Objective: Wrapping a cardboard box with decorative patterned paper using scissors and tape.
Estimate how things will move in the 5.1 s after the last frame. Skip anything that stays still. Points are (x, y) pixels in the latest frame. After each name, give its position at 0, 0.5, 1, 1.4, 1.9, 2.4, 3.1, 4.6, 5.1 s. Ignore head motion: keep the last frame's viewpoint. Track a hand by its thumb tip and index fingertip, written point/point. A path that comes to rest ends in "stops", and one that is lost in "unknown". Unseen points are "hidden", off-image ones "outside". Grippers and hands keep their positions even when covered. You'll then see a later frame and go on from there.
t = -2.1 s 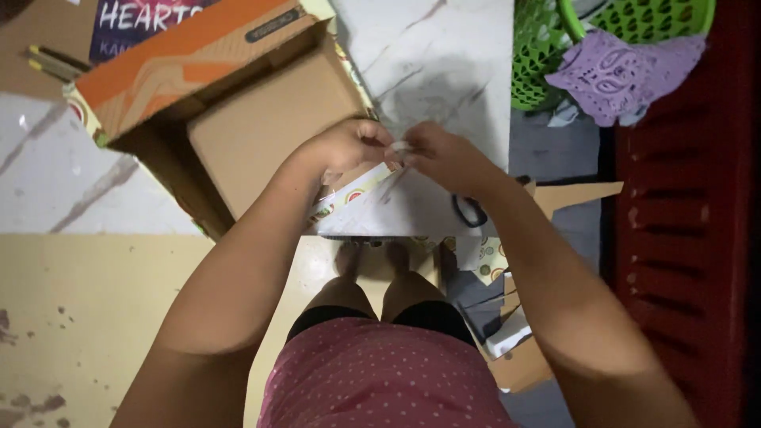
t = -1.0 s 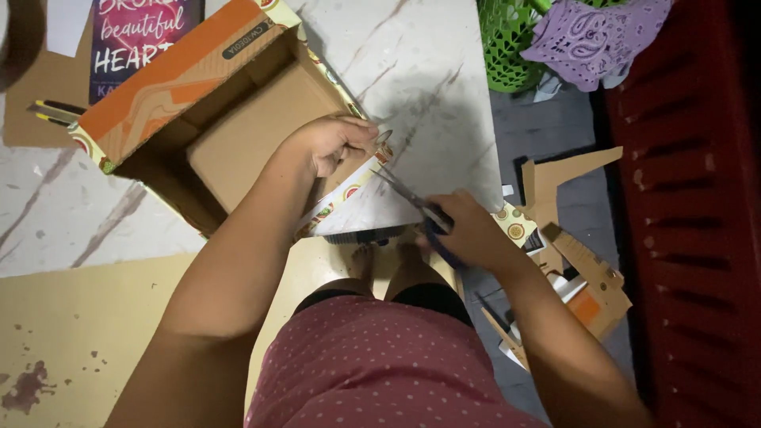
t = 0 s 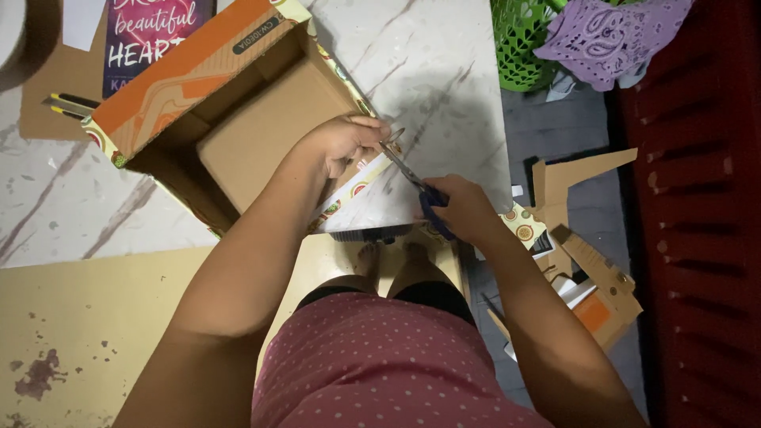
cardboard box covered in patterned paper: (247, 119) (244, 118) (246, 112) (248, 115) (241, 112) (242, 118) (251, 134) (248, 142) (248, 144)
dark blue-handled scissors: (419, 184) (462, 163) (459, 140) stops
left hand: (385, 132)/(388, 132) (380, 129)/(384, 129) (383, 131)/(387, 127) (371, 99)/(393, 111) (370, 95)/(383, 117) (367, 94)/(380, 108) (363, 183)/(319, 157) (361, 205)/(323, 168) (365, 206)/(326, 167)
right hand: (431, 208)/(424, 182) (460, 184)/(474, 159) (399, 141)/(396, 104) (423, 122)/(430, 123) (392, 151)/(371, 127) (383, 167)/(374, 139) (373, 158)/(374, 157) (378, 158)/(388, 152) (379, 155)/(389, 152)

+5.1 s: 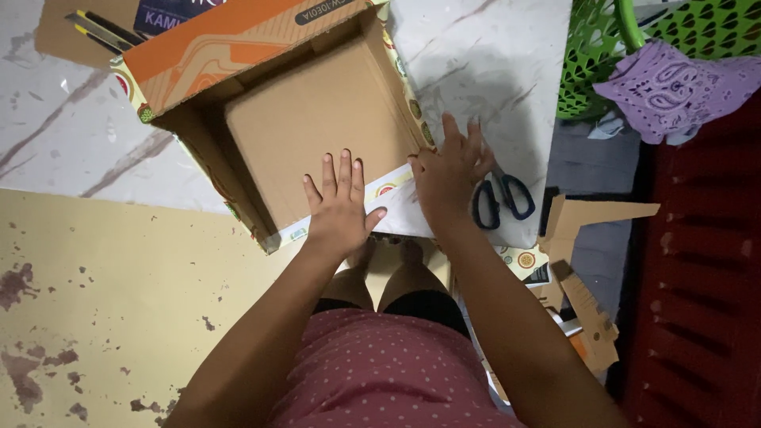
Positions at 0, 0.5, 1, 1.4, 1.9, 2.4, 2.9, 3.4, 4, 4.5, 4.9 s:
cardboard box covered in patterned paper: (279, 121) (284, 120) (285, 113) (287, 107) (292, 107) (296, 104) (299, 113) (302, 101) (307, 96) (284, 84) (246, 75)
left hand: (385, 211)/(354, 162) (390, 215)/(369, 164) (406, 221)/(400, 168) (418, 213)/(410, 162) (435, 200)/(427, 152) (399, 215)/(388, 172) (355, 234)/(307, 197) (360, 228)/(317, 182) (228, 176)/(202, 184) (296, 186)/(293, 188) (327, 150)/(330, 142)
right hand: (412, 163)/(423, 163) (415, 166)/(423, 165) (419, 158)/(426, 157) (429, 162)/(427, 146) (444, 167)/(451, 141) (427, 191)/(427, 170) (396, 186)/(408, 148) (370, 201)/(360, 174) (431, 163)/(435, 149) (424, 126)/(456, 66) (370, 116)/(365, 116)

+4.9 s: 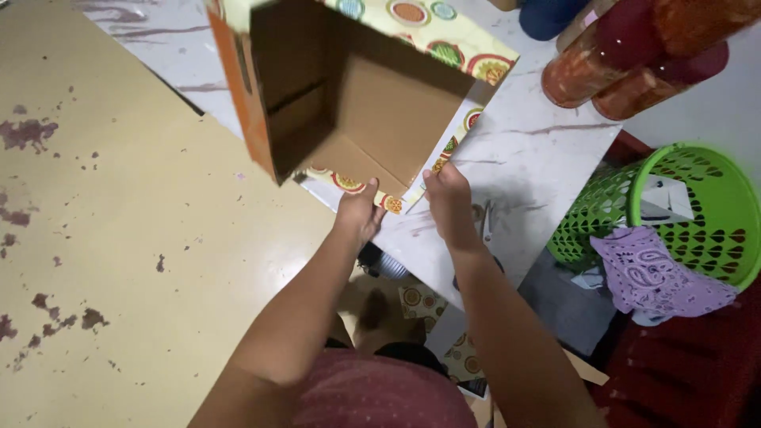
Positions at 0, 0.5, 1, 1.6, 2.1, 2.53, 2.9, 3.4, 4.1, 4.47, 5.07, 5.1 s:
cardboard box covered in patterned paper: (357, 89) (344, 103) (320, 103) (321, 107) (327, 107) (330, 105) (335, 109) (345, 105) (388, 106) (423, 129) (428, 120) (428, 120)
small roll of clear tape: (477, 213) (477, 213) (481, 204) (478, 208) (462, 205) (459, 209) hidden hidden (444, 235) (406, 235) (380, 249) (379, 250)
left hand: (373, 177)/(377, 173) (384, 219)/(370, 192) (389, 220)/(370, 186) (358, 189)/(330, 163) (422, 226)/(397, 188) (424, 218)/(401, 184) (417, 211)/(403, 194) (375, 191)/(420, 187) (311, 134)/(307, 141) (324, 121)/(319, 110) (353, 214)/(390, 237) (352, 216)/(389, 240)
right hand: (427, 173)/(423, 171) (436, 167)/(436, 183) (476, 203)/(477, 197) (474, 222)/(475, 216) (460, 219)/(461, 205) (459, 219)/(459, 213) (473, 179)/(495, 161) (431, 146)/(429, 131) (445, 237)/(444, 237) (412, 248)/(407, 239) (390, 261)/(385, 243) (389, 261)/(384, 242)

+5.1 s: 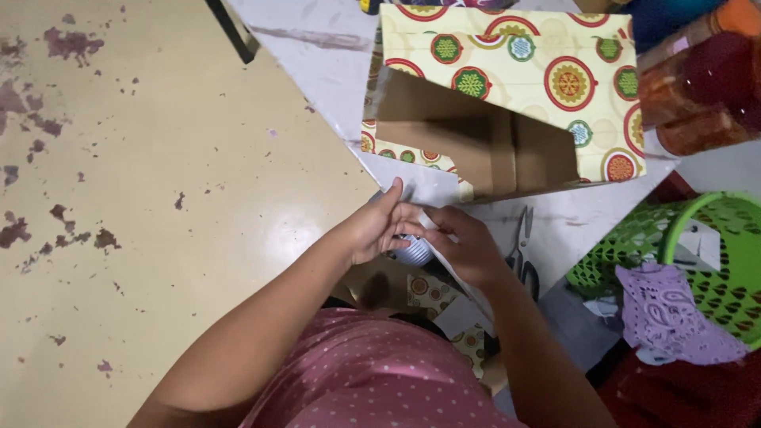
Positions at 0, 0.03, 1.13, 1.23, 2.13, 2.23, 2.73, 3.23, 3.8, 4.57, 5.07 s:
cardboard box covered in patterned paper: (505, 101) (505, 101) (505, 101) (505, 101) (505, 101) (505, 101) (505, 101) (505, 101) (519, 101) (527, 121) (536, 128)
small roll of clear tape: (426, 220) (425, 221) (414, 179) (418, 168) hidden hidden hidden hidden hidden hidden hidden
left hand: (398, 183)/(428, 213) (398, 184)/(428, 217) (373, 164)/(373, 168) (362, 151)/(358, 146) (364, 136)/(351, 123) (366, 137)/(350, 121) (369, 139)/(353, 119) (368, 141)/(357, 126) (432, 179)/(408, 144) (429, 171)/(407, 140) (447, 195)/(441, 169)
right hand: (426, 236)/(424, 218) (426, 236)/(424, 217) (414, 182)/(419, 193) (415, 169)/(426, 180) (428, 140)/(444, 126) (422, 141)/(442, 123) (432, 142)/(452, 131) (443, 163)/(459, 145) (426, 150)/(444, 135) (444, 156)/(448, 144) (453, 162)/(452, 155)

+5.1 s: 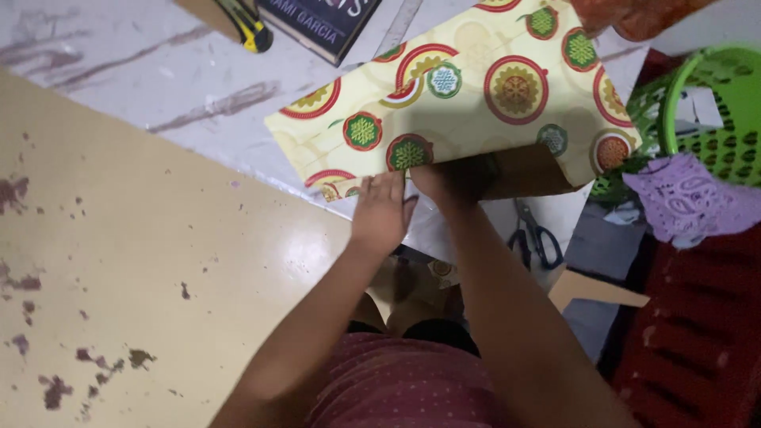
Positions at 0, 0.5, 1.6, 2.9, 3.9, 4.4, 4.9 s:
cardboard box covered in patterned paper: (464, 107) (436, 119) (417, 128) (415, 109) stops
dark blue-handled scissors: (529, 228) (529, 228) (529, 228) (500, 236) (432, 208) (431, 193) (428, 211)
small roll of clear tape: hidden hidden hidden (413, 163) (425, 142) (428, 140) (413, 120)
left hand: (410, 201)/(392, 175) (401, 200)/(382, 184) (401, 211)/(389, 171) (414, 160)/(410, 163) (421, 144)/(421, 146) (424, 142)/(423, 140) (404, 124)/(403, 126)
right hand: (409, 147)/(406, 141) (399, 148)/(403, 138) (399, 161)/(406, 149) (493, 253)/(513, 236) (425, 228)/(452, 205) (424, 210)/(445, 192) (428, 232)/(447, 208)

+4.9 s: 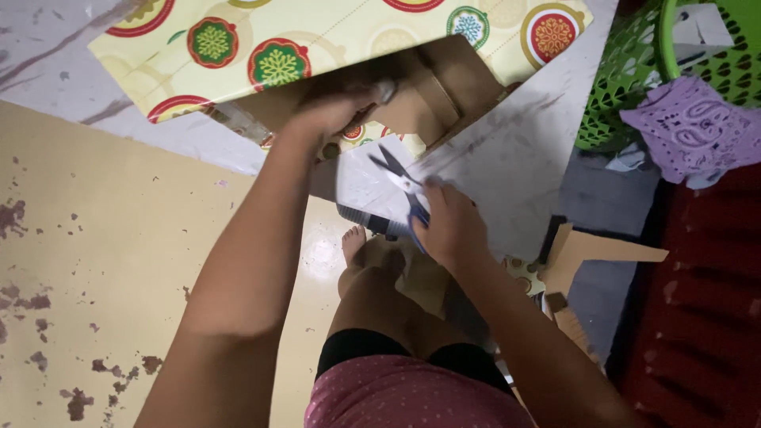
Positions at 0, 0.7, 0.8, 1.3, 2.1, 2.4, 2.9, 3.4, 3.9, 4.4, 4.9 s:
cardboard box covered in patterned paper: (345, 59) (381, 60) (376, 61) (373, 63) (370, 118) (370, 118) (370, 118) (370, 118) (370, 118) (357, 127) (327, 127)
dark blue-handled scissors: (411, 190) (446, 204) (446, 204) (446, 204) (520, 213) (536, 289) stops
small roll of clear tape: (383, 92) (315, 152) (315, 157) (322, 158) (353, 213) (368, 214) (393, 216) (389, 218) (419, 215) (556, 90) (546, 87)
left hand: (372, 98)/(374, 100) (312, 162)/(308, 154) (312, 163)/(310, 155) (317, 171)/(315, 162) (345, 205)/(355, 197) (379, 209)/(384, 217) (356, 196)/(379, 222) (370, 210)/(363, 189) (331, 193)/(315, 177) (264, 110)/(241, 103) (196, 111)/(182, 111)
right hand: (414, 213)/(431, 184) (346, 183)/(345, 149) (348, 174)/(354, 143) (376, 160)/(380, 146) (466, 222)/(461, 204) (388, 235)/(382, 216) (402, 230)/(402, 210) (394, 237)/(395, 218) (419, 230)/(430, 220) (463, 127)/(550, 63) (494, 82)/(530, 83)

